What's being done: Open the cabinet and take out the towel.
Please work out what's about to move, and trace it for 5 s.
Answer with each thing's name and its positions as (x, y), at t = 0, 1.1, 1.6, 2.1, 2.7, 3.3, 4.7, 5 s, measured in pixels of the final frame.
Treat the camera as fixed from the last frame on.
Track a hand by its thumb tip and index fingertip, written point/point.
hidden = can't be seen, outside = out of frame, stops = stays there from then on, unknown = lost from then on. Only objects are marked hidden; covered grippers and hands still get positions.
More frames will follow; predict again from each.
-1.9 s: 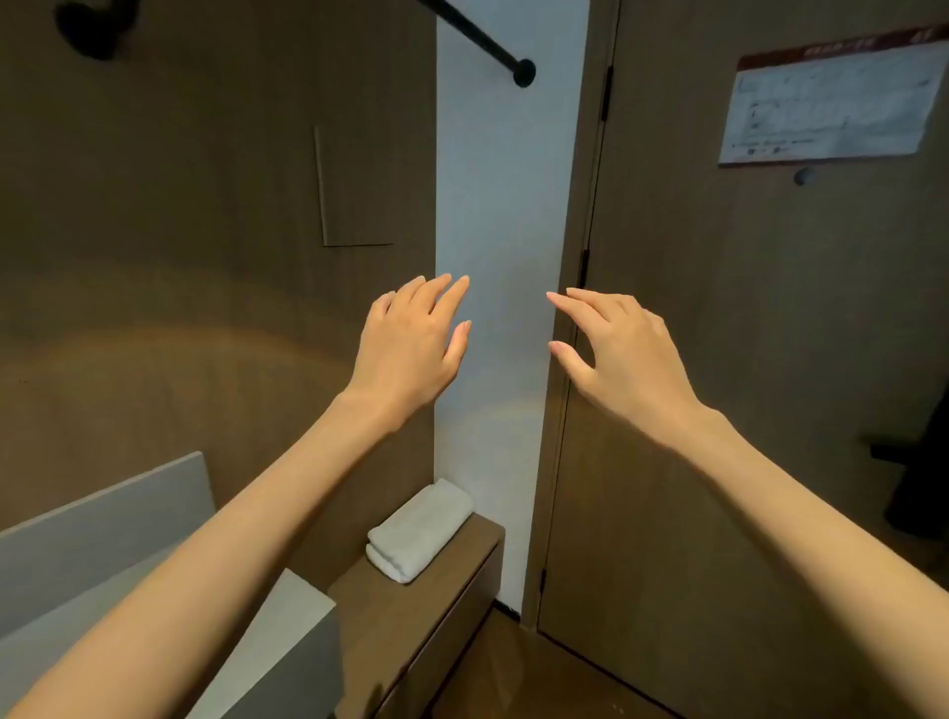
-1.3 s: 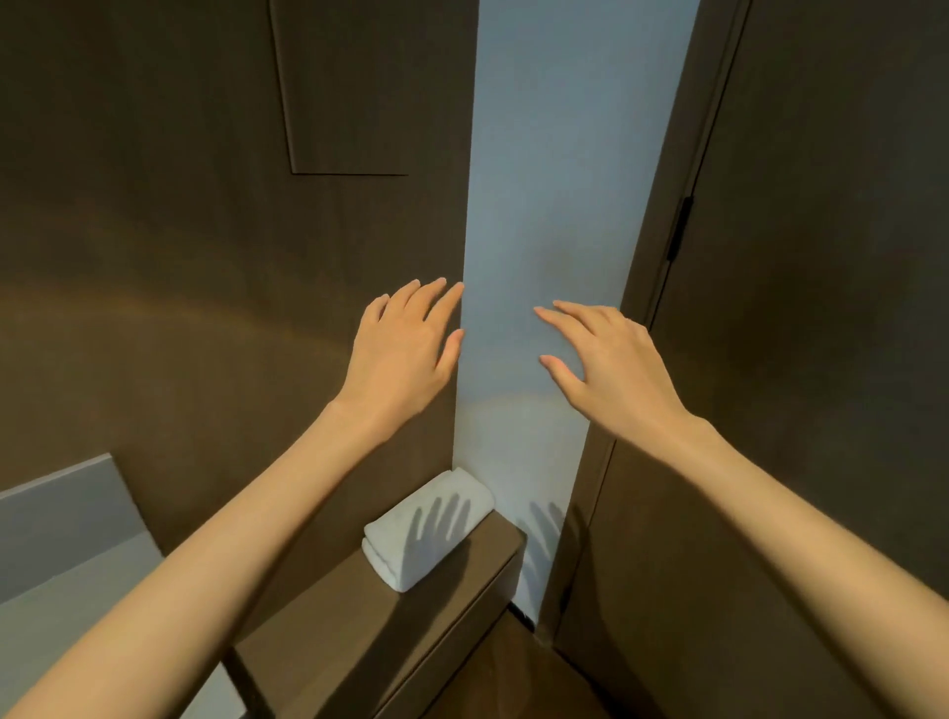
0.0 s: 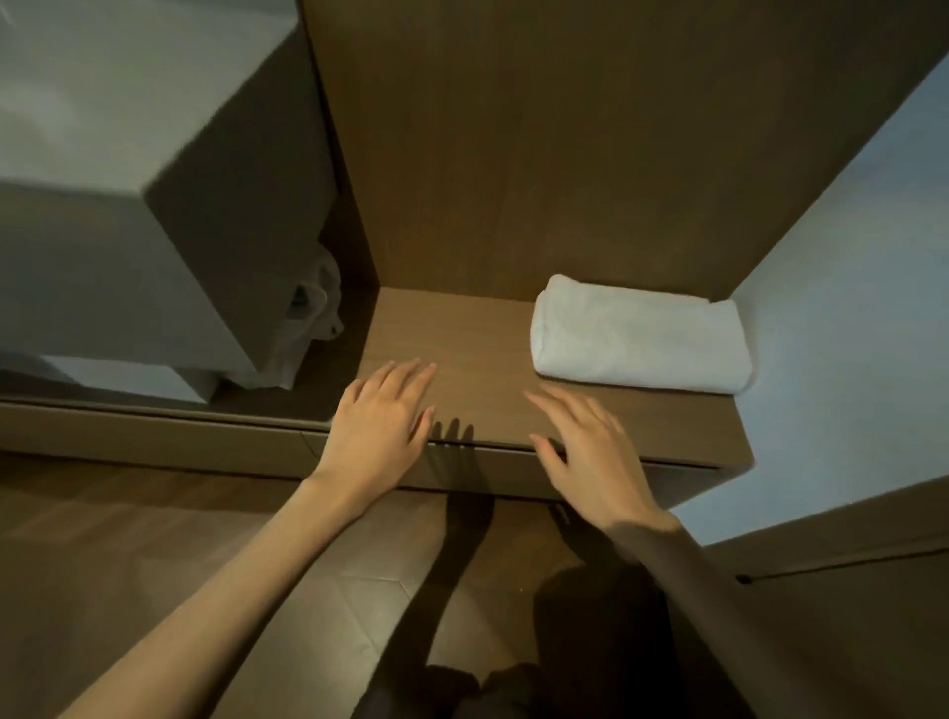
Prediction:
wooden drop-down cabinet door: (512, 471) (506, 503) (485, 555) stops
thin white towel: hidden hidden (577, 469) (577, 469) (577, 469) (576, 460) (510, 520) (531, 549)
left hand: (433, 407)/(433, 360) (412, 502)/(421, 463) (389, 554)/(403, 531) (371, 623)/(397, 561) (437, 554)/(438, 524) (455, 524)/(457, 498) (454, 522)/(483, 510) (482, 496)/(496, 468)
right hand: (533, 433)/(528, 385) (489, 497)/(493, 469) (477, 562)/(462, 535) (492, 616)/(456, 578) (510, 535)/(503, 510) (574, 473)/(573, 460) (552, 508)/(547, 494) (543, 554)/(534, 518)

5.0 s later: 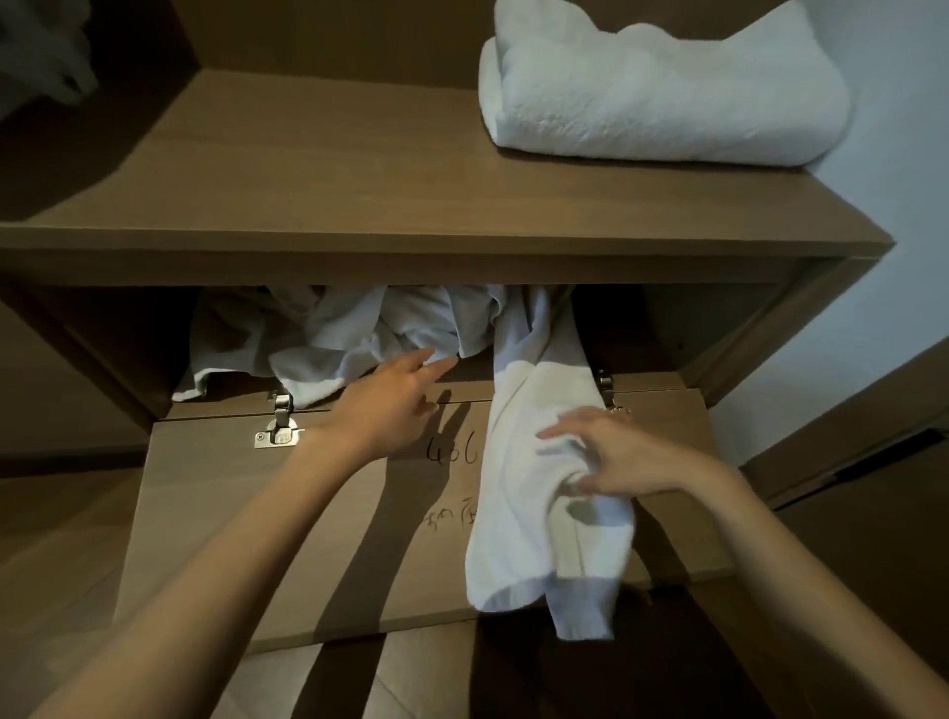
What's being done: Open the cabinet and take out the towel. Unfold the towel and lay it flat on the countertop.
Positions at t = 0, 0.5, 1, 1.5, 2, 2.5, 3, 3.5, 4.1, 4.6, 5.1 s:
thin white towel: (546, 467) (549, 470) (608, 482) (598, 493) (744, 447) hidden hidden hidden hidden hidden hidden
left hand: (436, 400)/(454, 348) (487, 384)/(504, 337) (502, 373)/(513, 328) (471, 383)/(484, 340) (603, 271)/(614, 210) unknown
right hand: (565, 483)/(535, 427) (535, 404)/(553, 382) (619, 487)/(636, 423) (553, 438)/(557, 381) (760, 352)/(716, 331) unknown

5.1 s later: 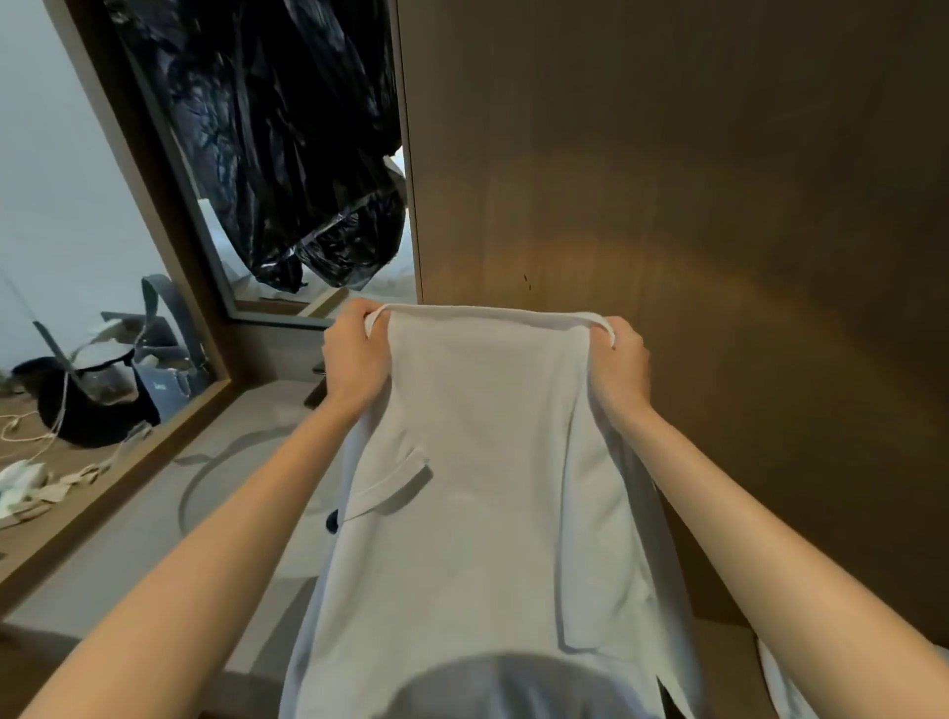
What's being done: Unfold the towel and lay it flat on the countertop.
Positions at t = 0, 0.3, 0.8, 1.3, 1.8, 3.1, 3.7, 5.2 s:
thin white towel: (482, 511) (476, 546) (471, 597) (474, 602) (474, 602) (512, 556) (565, 703) outside
left hand: (378, 306)/(384, 309) (445, 402)/(451, 398) (438, 524)/(418, 458) (411, 518)/(438, 494) (423, 521)/(428, 489) (470, 313)/(463, 305) (598, 476)/(582, 502) (623, 575)/(710, 551)
right hand: (599, 321)/(586, 319) (499, 411)/(513, 404) (475, 585)/(476, 540) (473, 585)/(467, 556) (475, 602)/(471, 561) (665, 288)/(653, 298) (641, 478)/(663, 514) (690, 564)/(683, 548)

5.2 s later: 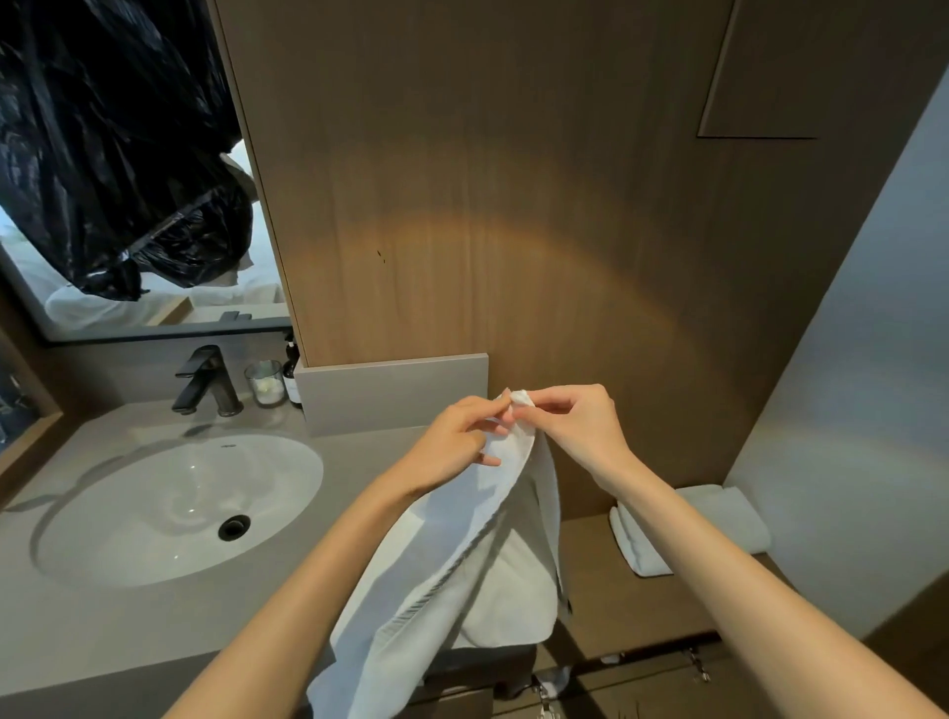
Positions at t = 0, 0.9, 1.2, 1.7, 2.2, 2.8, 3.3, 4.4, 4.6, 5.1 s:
thin white towel: (460, 556) (645, 612) (644, 687) outside (382, 682) (398, 525) (406, 480) (417, 537) stops
left hand: (479, 429)/(524, 392) (625, 516)/(595, 496) (562, 690)/(537, 666) (343, 604)/(337, 599) (209, 490)/(220, 495) (261, 397)/(267, 388) (287, 399)/(293, 387) (371, 461)/(361, 443) (368, 459)/(350, 443) (374, 493)/(370, 467)
right hand: (516, 406)/(511, 397) (722, 393)/(703, 373) (813, 484)/(779, 465) (808, 630)/(765, 609) (655, 531)/(640, 518) (537, 381)/(533, 375) (496, 370)/(493, 370) (450, 453)/(450, 437) (455, 451)/(457, 433) (424, 491)/(420, 471)

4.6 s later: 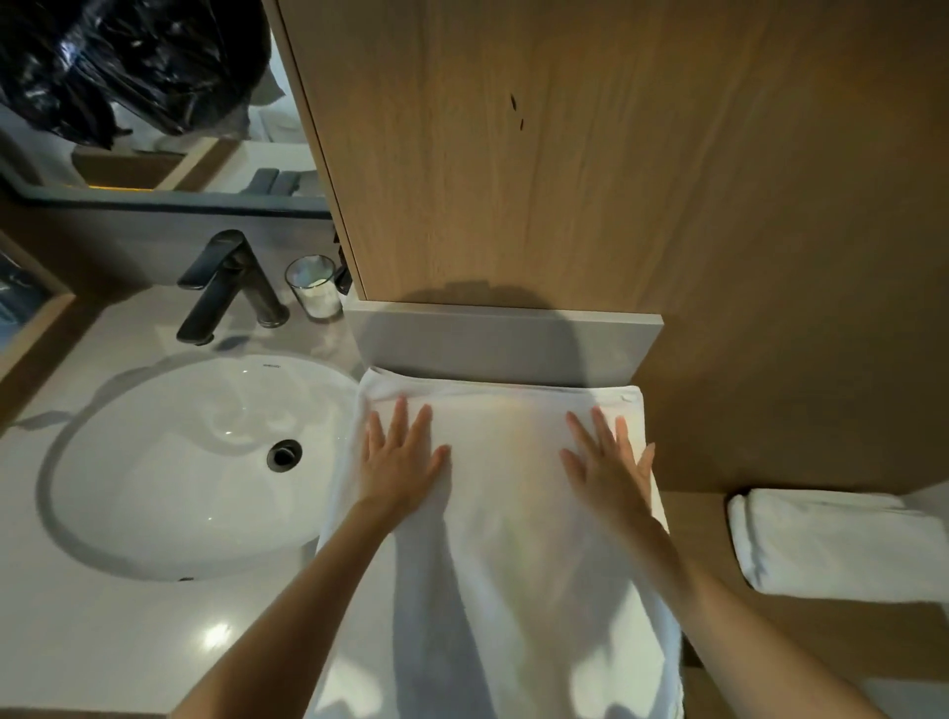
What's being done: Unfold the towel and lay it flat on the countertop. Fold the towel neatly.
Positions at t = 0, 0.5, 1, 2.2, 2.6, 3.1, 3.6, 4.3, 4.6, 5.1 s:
thin white towel: (501, 549) (501, 549) (501, 549) (501, 549) (501, 549) (501, 549) (495, 560) (488, 551) (490, 512) (494, 510)
left hand: (444, 443)/(421, 406) (447, 511)/(445, 463) (402, 528)/(394, 473) (395, 616)/(398, 556) (368, 669)/(377, 603) outside/(281, 695) outside (257, 669)/(279, 646) (287, 565)/(303, 576) (348, 513)/(339, 529)
right hand: (568, 448)/(573, 415) (518, 516)/(515, 475) (594, 521)/(599, 478) (556, 650)/(557, 578) (512, 685)/(514, 616) outside/(631, 667) outside/(670, 699) (732, 712)/(730, 686) (687, 589)/(677, 567) (652, 565)/(652, 569)

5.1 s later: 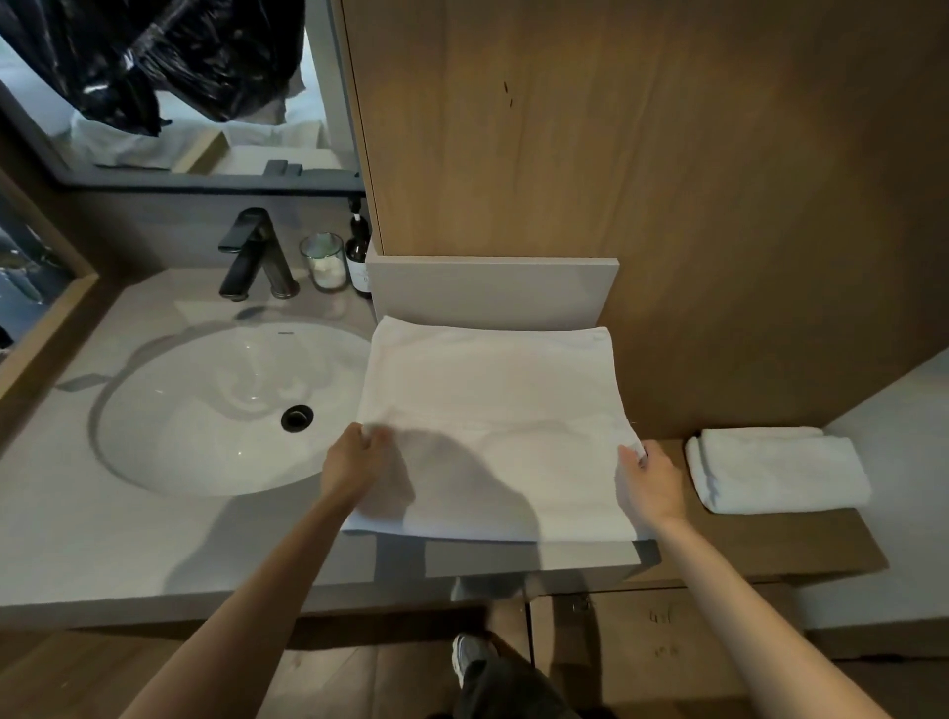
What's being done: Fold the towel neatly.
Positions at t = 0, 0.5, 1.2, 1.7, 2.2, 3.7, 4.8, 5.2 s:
thin white towel: (495, 433) (490, 436) (494, 436) (495, 443) (495, 443) (499, 421) (498, 410) (498, 410)
left hand: (380, 427)/(370, 445) (368, 427)/(358, 442) (369, 415)/(360, 424) (467, 462)/(460, 425) (439, 542)/(436, 467) (369, 362)/(355, 371) (452, 371)/(447, 348) (480, 392)/(478, 365)
right hand: (625, 446)/(625, 455) (625, 453)/(630, 438) (614, 441)/(609, 431) (507, 471)/(509, 437) (550, 532)/(546, 474) (632, 396)/(643, 399) (543, 394)/(537, 351) (500, 410)/(498, 378)

